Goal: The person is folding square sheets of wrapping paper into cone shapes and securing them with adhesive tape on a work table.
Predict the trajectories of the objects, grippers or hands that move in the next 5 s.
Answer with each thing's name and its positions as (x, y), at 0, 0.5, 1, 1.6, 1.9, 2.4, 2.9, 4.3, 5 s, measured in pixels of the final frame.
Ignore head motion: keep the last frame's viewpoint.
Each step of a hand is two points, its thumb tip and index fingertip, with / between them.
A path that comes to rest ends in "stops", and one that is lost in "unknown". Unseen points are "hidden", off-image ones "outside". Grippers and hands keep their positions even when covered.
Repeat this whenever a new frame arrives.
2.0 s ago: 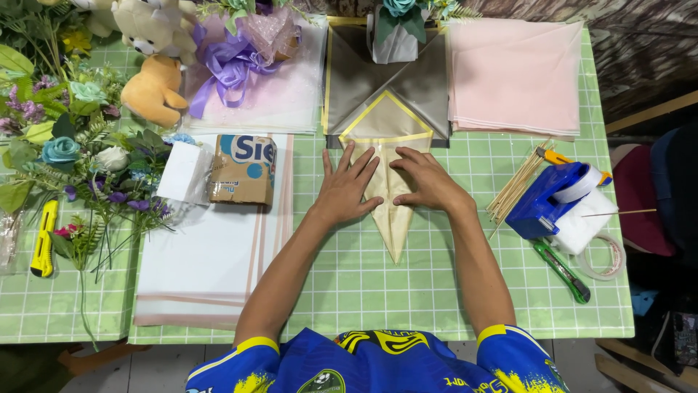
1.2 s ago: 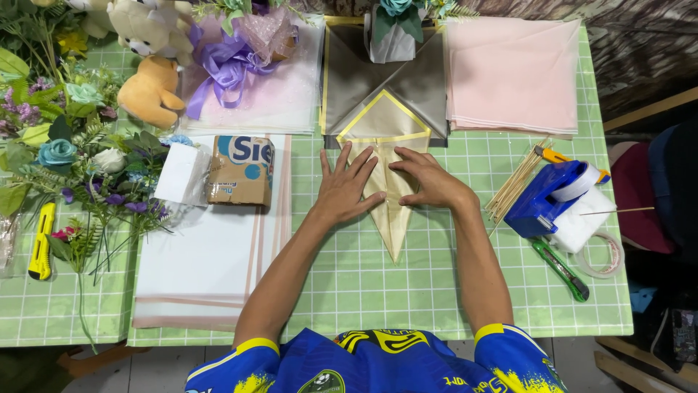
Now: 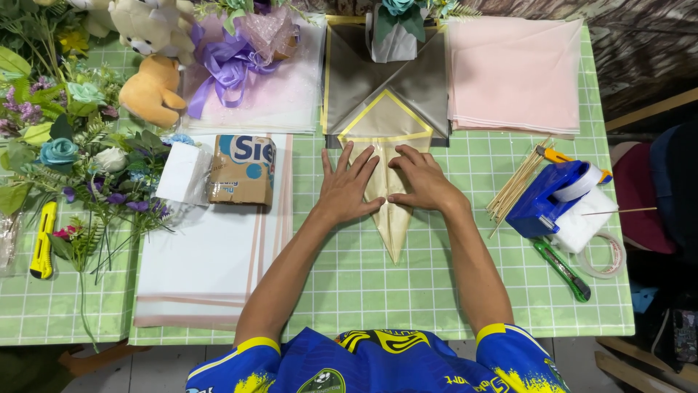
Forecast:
gold-edged translucent paper cone: (388, 164) (388, 164) (387, 161) (392, 162) (392, 156) (432, 130) (488, 132) stops
printed cardboard box with foam core: (241, 170) (241, 170) (241, 170) (241, 170) (241, 170) (241, 170) (242, 171) (386, 175) (389, 159)
left hand: (383, 202)/(377, 160) (384, 201)/(377, 159) (368, 173)/(354, 143) (364, 169)/(327, 134) (359, 162)/(330, 138) (340, 148)/(338, 147) (277, 168)/(241, 132) (365, 178)/(357, 143) (373, 172)/(360, 143)
right hand: (390, 203)/(391, 165) (400, 190)/(396, 160) (418, 152)/(439, 134) (416, 150)/(415, 138) (428, 141)/(422, 134) (440, 150)/(458, 129) (496, 145)/(534, 123) (398, 184)/(402, 141) (406, 181)/(408, 137)

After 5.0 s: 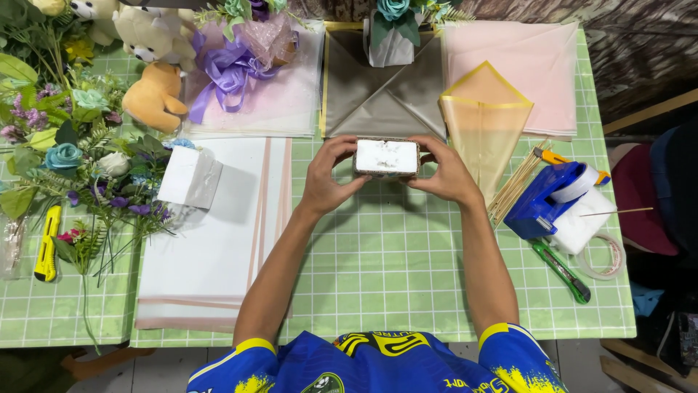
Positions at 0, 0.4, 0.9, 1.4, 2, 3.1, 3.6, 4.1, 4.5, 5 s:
gold-edged translucent paper cone: (485, 130) (485, 130) (485, 130) (485, 130) (485, 130) (476, 132) (432, 138) (382, 145) (379, 127) (392, 135)
printed cardboard box with foam core: (386, 162) (386, 165) (376, 162) (395, 154) (380, 181) (387, 199) (392, 203) (389, 204) stops
left hand: (370, 174)/(357, 145) (366, 171)/(363, 162) (382, 181)/(355, 145) (382, 191)/(385, 160) (372, 190)/(359, 137) (382, 193)/(368, 171) (381, 183)/(374, 165) (373, 179)/(357, 157) (368, 166)/(356, 156) (384, 193)/(365, 162)
right hand: (403, 183)/(404, 140) (395, 193)/(407, 155) (405, 176)/(401, 149) (397, 190)/(407, 125) (410, 193)/(400, 141) (473, 177)/(511, 147) (433, 186)/(438, 163) (376, 204)/(382, 181) (396, 220)/(401, 197) (394, 227)/(403, 205)

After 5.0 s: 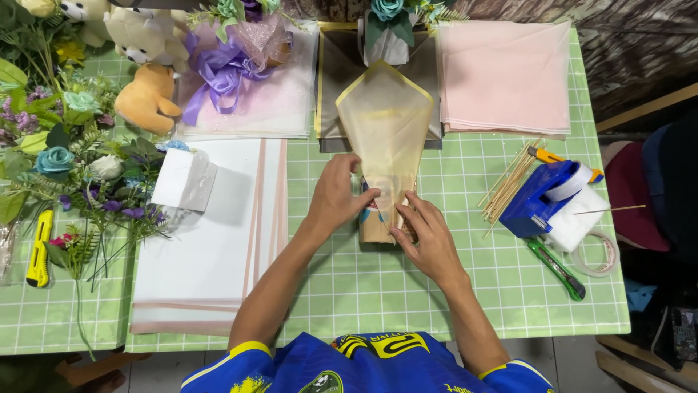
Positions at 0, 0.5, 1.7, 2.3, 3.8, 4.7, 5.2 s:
left hand: (378, 194)/(359, 164) (387, 224)/(381, 213) (389, 214)/(382, 204) (388, 213)/(382, 202) (394, 220)/(383, 206) stops
right hand: (389, 229)/(397, 206) (393, 224)/(394, 201) (393, 222)/(400, 185) (419, 160)/(413, 161) (397, 203)/(404, 174) stops

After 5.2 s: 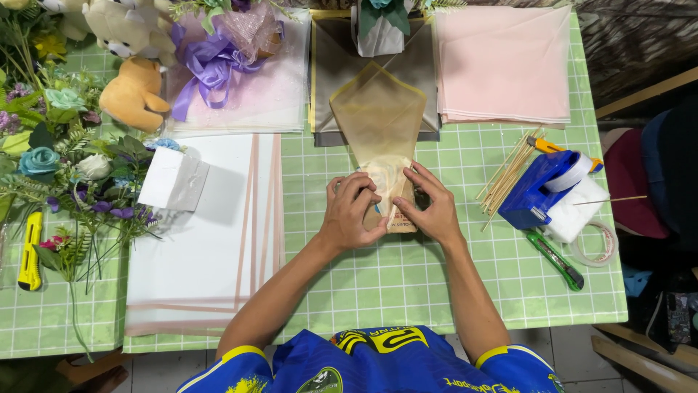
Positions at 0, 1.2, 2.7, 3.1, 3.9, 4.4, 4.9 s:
left hand: (388, 218)/(377, 202) (386, 209)/(389, 189) (390, 216)/(395, 188) stops
right hand: (392, 201)/(404, 169) (396, 199)/(399, 190) (563, 197)/(566, 191) (548, 206)/(544, 214) (555, 209)/(566, 214) (522, 228)/(526, 227) (505, 229)/(508, 229)

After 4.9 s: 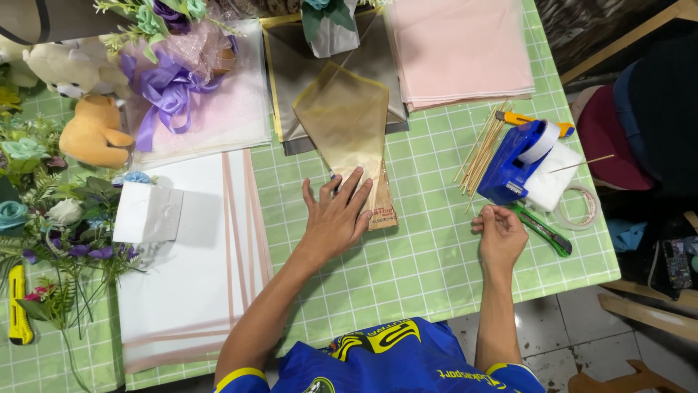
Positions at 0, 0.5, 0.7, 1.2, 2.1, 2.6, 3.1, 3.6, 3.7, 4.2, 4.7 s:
right hand: (487, 208)/(489, 207) (409, 191)/(409, 193) (383, 185)/(388, 188) (378, 179)/(387, 184) (377, 181)/(393, 186) (379, 179)/(399, 187) (385, 181)/(391, 179) (389, 181)/(391, 176) (391, 181)/(392, 175) (379, 176)/(387, 182) (382, 178)/(389, 186)

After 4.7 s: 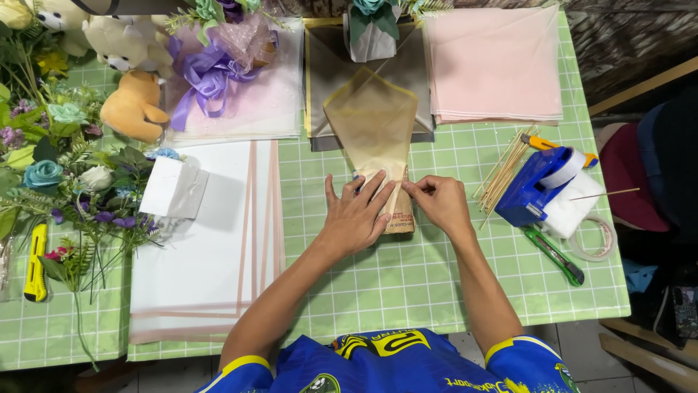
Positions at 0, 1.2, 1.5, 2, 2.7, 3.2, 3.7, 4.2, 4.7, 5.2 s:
left hand: (387, 216)/(393, 184) (387, 213)/(378, 198) (386, 212)/(378, 198) (384, 213)/(376, 206) (384, 213)/(378, 197) (386, 222)/(380, 201) (385, 222)/(381, 210) (379, 221)/(380, 220) stops
right hand: (405, 185)/(411, 193) (539, 204)/(543, 206) (553, 199)/(553, 202) (546, 211)/(574, 211) (502, 225)/(505, 224) (455, 206)/(452, 205) (373, 188)/(375, 186) (365, 192)/(370, 190) (366, 190)/(369, 184) (364, 187)/(364, 175)

